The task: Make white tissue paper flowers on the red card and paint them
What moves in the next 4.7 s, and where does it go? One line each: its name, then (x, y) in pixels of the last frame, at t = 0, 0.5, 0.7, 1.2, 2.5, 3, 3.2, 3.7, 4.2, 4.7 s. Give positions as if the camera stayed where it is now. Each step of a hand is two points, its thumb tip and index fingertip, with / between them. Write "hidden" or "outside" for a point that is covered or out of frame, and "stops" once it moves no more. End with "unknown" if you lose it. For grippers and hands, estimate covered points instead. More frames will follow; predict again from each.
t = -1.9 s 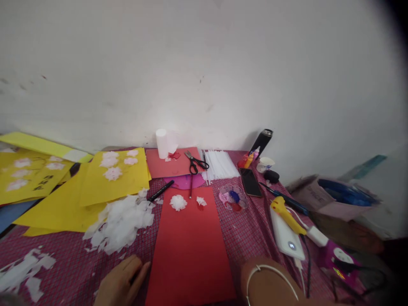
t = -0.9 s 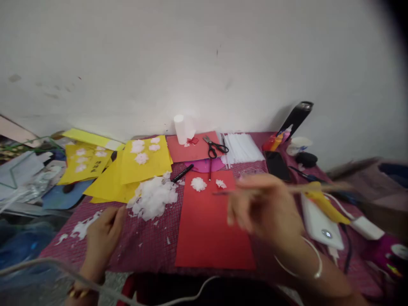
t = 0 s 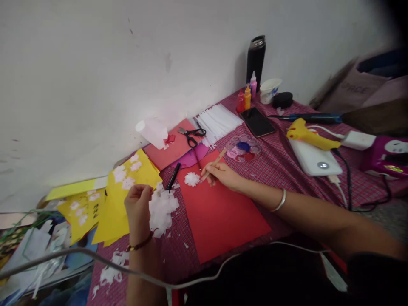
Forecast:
thin wooden stick: (214, 164) (215, 167) (216, 164) (214, 168) (214, 182) (211, 179) (213, 178) (210, 178) (220, 160) (214, 158)
small white tissue piece: hidden hidden hidden (159, 183) (194, 191) (191, 191) (196, 191) (195, 192) (209, 167) (208, 169)
left hand: (150, 186)/(150, 191) (158, 185)/(158, 188) (156, 184)/(156, 188) (158, 185)/(158, 189) (192, 189)/(196, 192) (190, 193)/(189, 191) (195, 193)/(195, 193) (195, 192)/(197, 196) (201, 193)/(202, 187) (199, 175)/(199, 179)
right hand: (205, 166)/(203, 176) (205, 169)/(203, 178) (206, 168)/(203, 177) (204, 172)/(203, 181) (201, 187)/(198, 191) (200, 185)/(199, 185) (201, 182)/(202, 188) (202, 184)/(201, 185) (213, 158)/(215, 162) (210, 165)/(209, 169)

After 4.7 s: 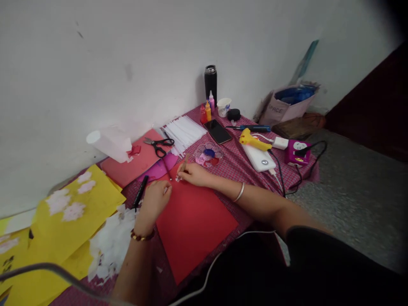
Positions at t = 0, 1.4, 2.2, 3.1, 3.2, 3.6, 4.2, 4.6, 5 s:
thin wooden stick: (183, 167) (188, 166) (182, 181) (180, 194) (180, 194) (178, 194) (177, 210) (194, 157) (197, 151)
small white tissue piece: hidden hidden (126, 216) (159, 209) (157, 209) (152, 216) (159, 229) (185, 172) (191, 168)
left hand: (169, 186)/(170, 190) (132, 187)/(137, 184) (127, 216)/(127, 219) (160, 212)/(154, 206) (154, 212)/(149, 207) (155, 216)/(150, 216) (155, 235)/(156, 233) (173, 188)/(173, 185) (187, 177)/(186, 177)
right hand: (179, 174)/(179, 178) (182, 172)/(182, 175) (176, 191)/(177, 194) (170, 203)/(163, 207) (170, 202)/(164, 205) (167, 204)/(163, 204) (165, 219)/(164, 223) (187, 157)/(186, 165) (190, 154)/(191, 160)

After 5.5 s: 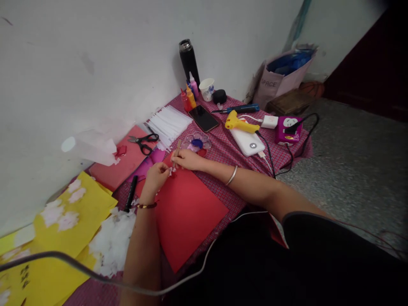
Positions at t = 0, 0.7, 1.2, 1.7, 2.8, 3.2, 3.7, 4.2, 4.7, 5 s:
thin wooden stick: (177, 155) (171, 158) (175, 162) (170, 181) (169, 182) (168, 182) (167, 182) (166, 181) (183, 146) (181, 147)
small white tissue piece: hidden hidden hidden hidden (149, 194) (147, 197) (147, 201) (158, 201) (173, 159) (174, 162)
left hand: (170, 170)/(168, 173) (168, 171)/(169, 172) (143, 176)/(150, 174) (99, 227)/(103, 225) (151, 196)/(148, 194) (144, 199)/(140, 195) (146, 201)/(146, 200) (161, 206)/(164, 204) (161, 177)/(163, 175) (172, 171)/(173, 174)
right hand: (172, 159)/(173, 164) (170, 163)/(169, 167) (167, 168)/(168, 174) (161, 190)/(167, 191) (158, 190)/(155, 192) (158, 188)/(155, 190) (154, 192)/(156, 190) (158, 180)/(162, 184) (176, 144)/(177, 150) (175, 148)/(177, 153)

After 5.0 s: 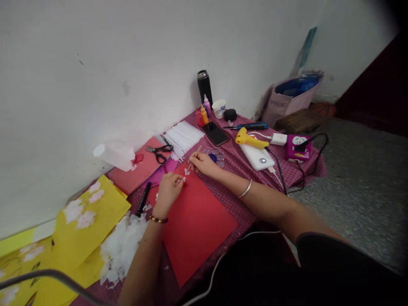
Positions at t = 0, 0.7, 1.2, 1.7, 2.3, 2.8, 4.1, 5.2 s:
thin wooden stick: (194, 157) (189, 167) (192, 160) (192, 162) (191, 162) (190, 165) (187, 170) (183, 180)
small white tissue piece: (187, 171) (182, 179) (186, 174) (186, 176) (186, 175) (184, 177) hidden hidden
left hand: (183, 180)/(184, 183) (176, 180)/(176, 183) (182, 177)/(181, 178) (176, 179)/(182, 180) (181, 181)/(184, 183) (180, 179)/(181, 183) (179, 179)/(179, 183) (144, 220)/(151, 210)
right hand: (189, 159)/(190, 163) (185, 168)/(186, 173) (188, 161)/(190, 166) (187, 162)/(189, 167) (187, 162)/(188, 167) (185, 167)/(187, 171) (183, 168)/(184, 172) (178, 176)/(183, 180)

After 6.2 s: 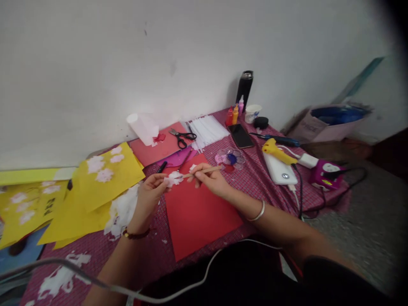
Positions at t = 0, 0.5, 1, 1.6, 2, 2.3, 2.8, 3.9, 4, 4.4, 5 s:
thin wooden stick: (203, 172) (200, 175) (201, 171) (215, 149) (216, 152) (214, 154) (208, 159) stops
small white tissue piece: (168, 181) (175, 180) (176, 178) (196, 154) (202, 156) (203, 163) (198, 167) hidden hidden hidden hidden
left hand: (171, 180)/(167, 177) (174, 179)/(171, 174) (176, 179)/(172, 177) (192, 157)/(192, 155) (196, 166)/(199, 164) (197, 167)/(198, 169) (194, 166)/(192, 169) (189, 162)/(190, 167) stops
right hand: (196, 173)/(193, 174) (192, 176)/(190, 178) (195, 173)/(190, 174) (211, 147)/(210, 149) (215, 150)/(215, 151) (212, 155)/(210, 155) (205, 160)/(203, 161) stops

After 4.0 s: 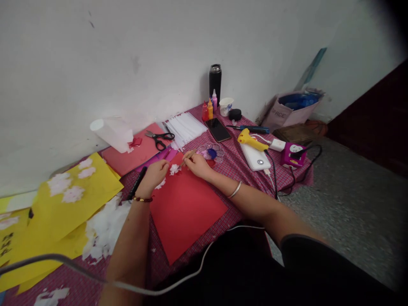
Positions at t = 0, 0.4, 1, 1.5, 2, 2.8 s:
thin wooden stick: (189, 157) (189, 158) (188, 158) (190, 157) (189, 158) (185, 166)
left hand: (169, 165)/(171, 168) (168, 166)/(171, 168) (167, 166)/(171, 168) (170, 167)/(174, 166) (172, 167)/(176, 168) (106, 169)/(111, 171)
right hand: (186, 159)/(183, 161) (186, 159)/(183, 161) (185, 160)/(182, 162) (187, 158)/(184, 159) (186, 159)/(183, 161) (181, 166)/(180, 169)

